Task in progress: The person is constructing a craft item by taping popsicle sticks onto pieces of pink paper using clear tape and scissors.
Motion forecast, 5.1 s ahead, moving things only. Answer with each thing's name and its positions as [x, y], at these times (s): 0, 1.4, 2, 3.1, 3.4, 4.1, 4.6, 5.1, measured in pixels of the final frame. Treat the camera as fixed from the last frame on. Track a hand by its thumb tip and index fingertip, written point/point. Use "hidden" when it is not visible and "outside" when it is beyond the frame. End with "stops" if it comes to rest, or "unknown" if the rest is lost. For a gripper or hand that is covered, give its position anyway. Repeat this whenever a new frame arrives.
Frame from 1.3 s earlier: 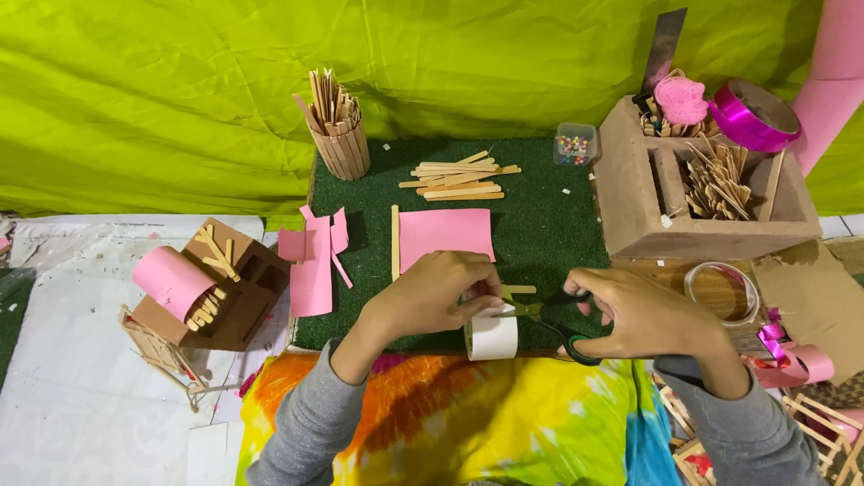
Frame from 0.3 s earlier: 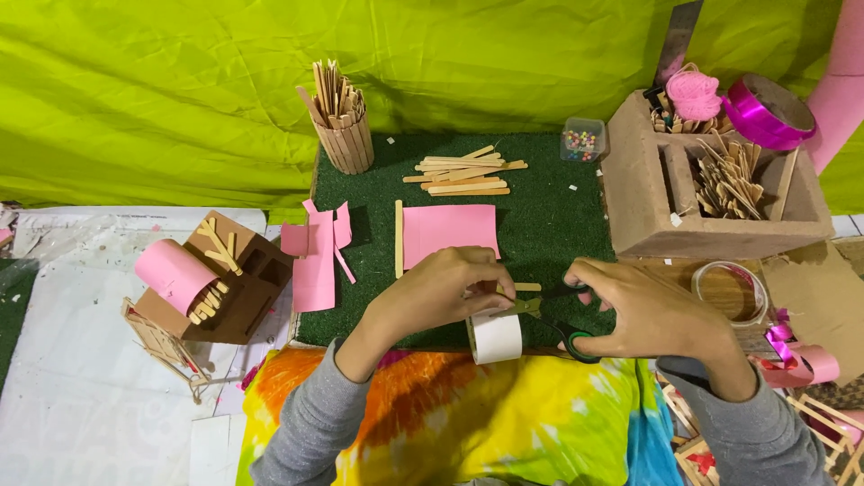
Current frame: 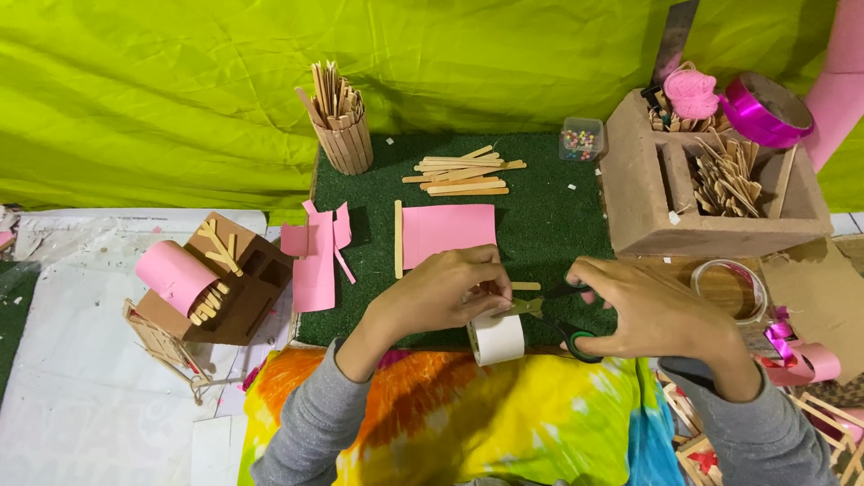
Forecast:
wide white tape roll: [497, 339] [496, 338] [494, 333] [484, 329] [481, 327] [479, 324] [483, 301] [478, 310]
black and green scissors: [555, 313] [545, 312] [550, 301] [539, 310] [540, 308] [544, 304] [540, 305] [552, 295]
left hand: [498, 305]/[502, 298] [498, 304]/[502, 298] [503, 300]/[500, 290] [477, 296]/[485, 250] [478, 292]/[482, 249] [492, 297]/[495, 289] [478, 278]/[478, 273] [471, 265]/[474, 262]
right hand: [585, 344]/[578, 290] [578, 339]/[575, 291] [582, 316]/[583, 306] [563, 334]/[569, 322] [558, 329]/[562, 320] [575, 324]/[575, 293] [565, 341]/[566, 283] [572, 332]/[579, 272]

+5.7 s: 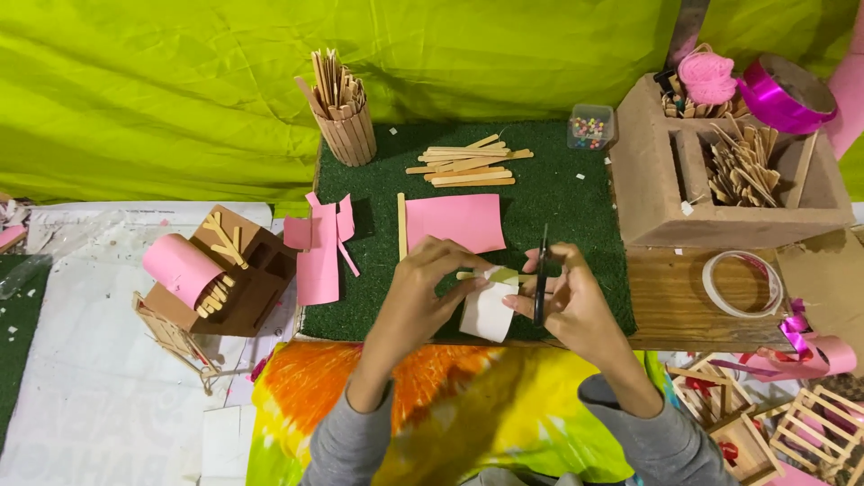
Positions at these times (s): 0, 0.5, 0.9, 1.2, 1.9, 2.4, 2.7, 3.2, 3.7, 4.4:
wide white tape roll: [489, 306] [484, 314] [484, 315] [486, 314] [489, 319] [489, 322] [489, 323] [490, 320] [492, 319] [515, 320]
black and green scissors: [541, 277] [551, 289] [540, 291] [534, 291] [528, 288] [528, 288] [529, 290] [529, 298] [537, 290] [583, 351]
small white tape strip: hidden hidden hidden hidden hidden hidden hidden hidden [476, 253] [466, 237]
left hand: [481, 278]/[488, 267] [477, 282]/[486, 274] [479, 285]/[492, 276] [484, 284]/[490, 280] [479, 288]/[489, 282] [480, 291]/[488, 285] [481, 288]/[489, 282] [489, 330]/[492, 286] [488, 344]/[476, 245] [493, 276]/[466, 230]
right hand: [515, 305]/[534, 258] [561, 332]/[571, 277] [566, 326]/[576, 278] [565, 318]/[565, 276] [564, 311]/[563, 273] [564, 306]/[561, 285] [567, 298]/[564, 290] [566, 318]/[561, 277] [574, 321]/[569, 252] [537, 364]/[555, 332]

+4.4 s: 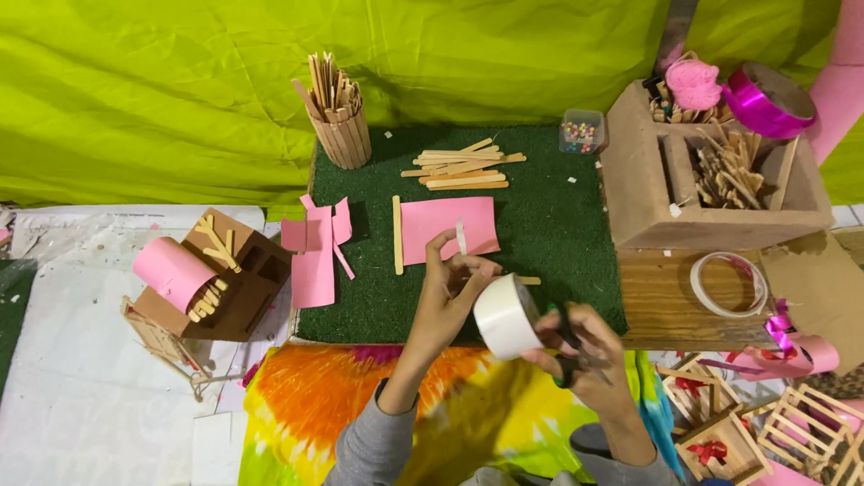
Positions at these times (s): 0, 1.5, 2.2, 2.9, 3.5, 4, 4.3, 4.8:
wide white tape roll: [508, 317] [726, 285] stops
black and green scissors: [572, 347] [728, 307] [583, 265] [570, 262] [579, 259] stops
thin tape roll: [729, 283] [567, 222] [544, 200] stops
wooden popsicle stick: [524, 281] [524, 281] [524, 281] [524, 281] [524, 281] [524, 281] [524, 281] [493, 284]
small white tape strip: [460, 236] hidden hidden [499, 282] [496, 282] [504, 277] [504, 279] [493, 284]
left hand: [486, 274]/[461, 229] [563, 241]/[577, 201] [537, 242]/[528, 192] [469, 265]/[502, 277] [473, 272]/[498, 279] [490, 293]/[481, 277] [484, 284]/[482, 284] [473, 289]/[467, 287]
right hand: [529, 361]/[546, 330] [715, 322]/[751, 303] [602, 280]/[611, 268] [583, 277]/[589, 268] [521, 280]/[517, 281] [521, 276]/[522, 278] [522, 280]/[523, 282] [514, 290]/[518, 290]

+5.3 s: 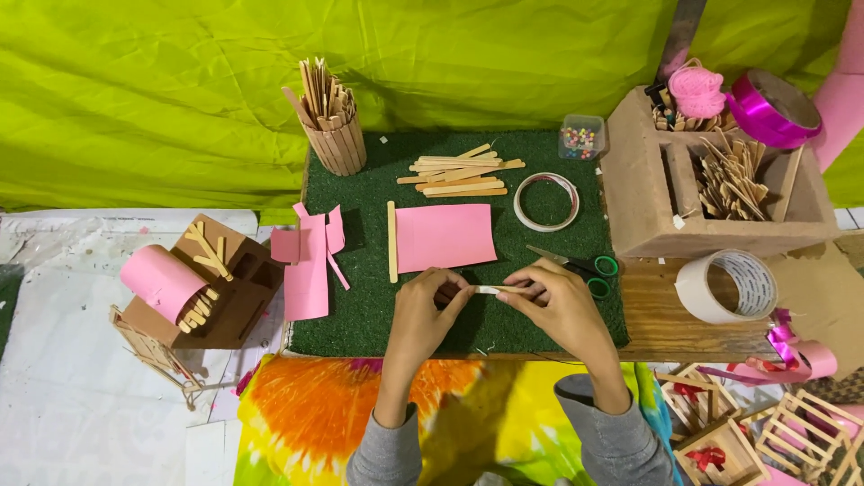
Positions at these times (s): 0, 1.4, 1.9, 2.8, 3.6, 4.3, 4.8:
wooden popsicle stick: [494, 290] [493, 290] [492, 289] [515, 277] [495, 216] [502, 212] [489, 222]
small white tape strip: [491, 290] [495, 290] [496, 289] [514, 273] [494, 219] [496, 214] [498, 231]
left hand: [469, 293]/[465, 293] [480, 293]/[473, 295] [480, 293]/[469, 297] [502, 279]/[495, 277] [485, 220]/[480, 219] [475, 215]/[482, 214] [476, 219]/[479, 217]
right hand: [508, 297]/[509, 287] [511, 293]/[517, 295] [516, 291]/[527, 292] [535, 281]/[525, 271] [509, 223]/[504, 230] [509, 218]/[492, 219] [496, 230]/[491, 237]

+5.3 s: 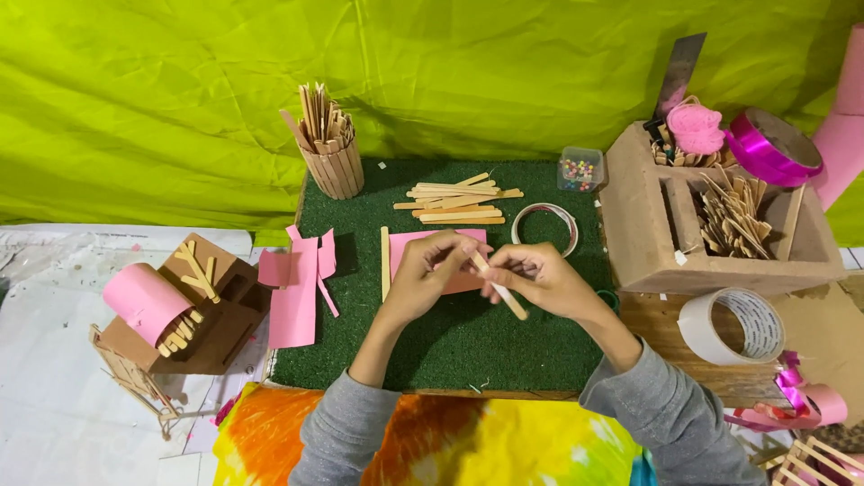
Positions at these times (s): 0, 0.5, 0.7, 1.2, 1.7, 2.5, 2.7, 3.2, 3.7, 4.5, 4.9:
wooden popsicle stick: [498, 285] [482, 281] [482, 287] [480, 294] [481, 289] [483, 283] [482, 282] [482, 285] [487, 290] [493, 295] [487, 292]
small white tape strip: [497, 283] [482, 281] [482, 287] [480, 296] [481, 290] [484, 286] [483, 285] [483, 289] stops
left hand: [471, 245]/[484, 250] [463, 239]/[475, 241] [463, 242]/[476, 244] [470, 250]/[481, 244] [470, 247]/[482, 244] [466, 242]/[476, 232] [466, 244]/[476, 233] [473, 249]/[484, 243] [472, 247]/[483, 244] [473, 249]/[484, 243] [469, 245]/[477, 237]
right hand: [490, 276]/[483, 281] [487, 277]/[483, 261] [480, 278]/[475, 268] [478, 280]/[476, 277] [479, 275]/[480, 273] [481, 269]/[481, 268] [482, 271]/[482, 272] [484, 269]/[482, 271] [483, 279]/[484, 268] [498, 272]/[498, 239] [486, 278]/[483, 275]

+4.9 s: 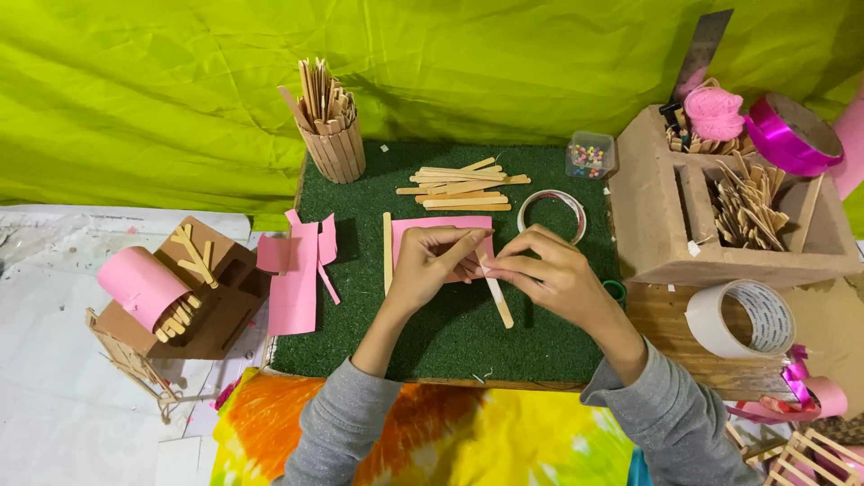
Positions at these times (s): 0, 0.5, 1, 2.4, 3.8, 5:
right hand: [494, 271]/[491, 268] [491, 278]/[490, 275] [492, 273]/[491, 273] [493, 269]/[493, 270] [494, 275]/[494, 277] [519, 262]/[518, 269]

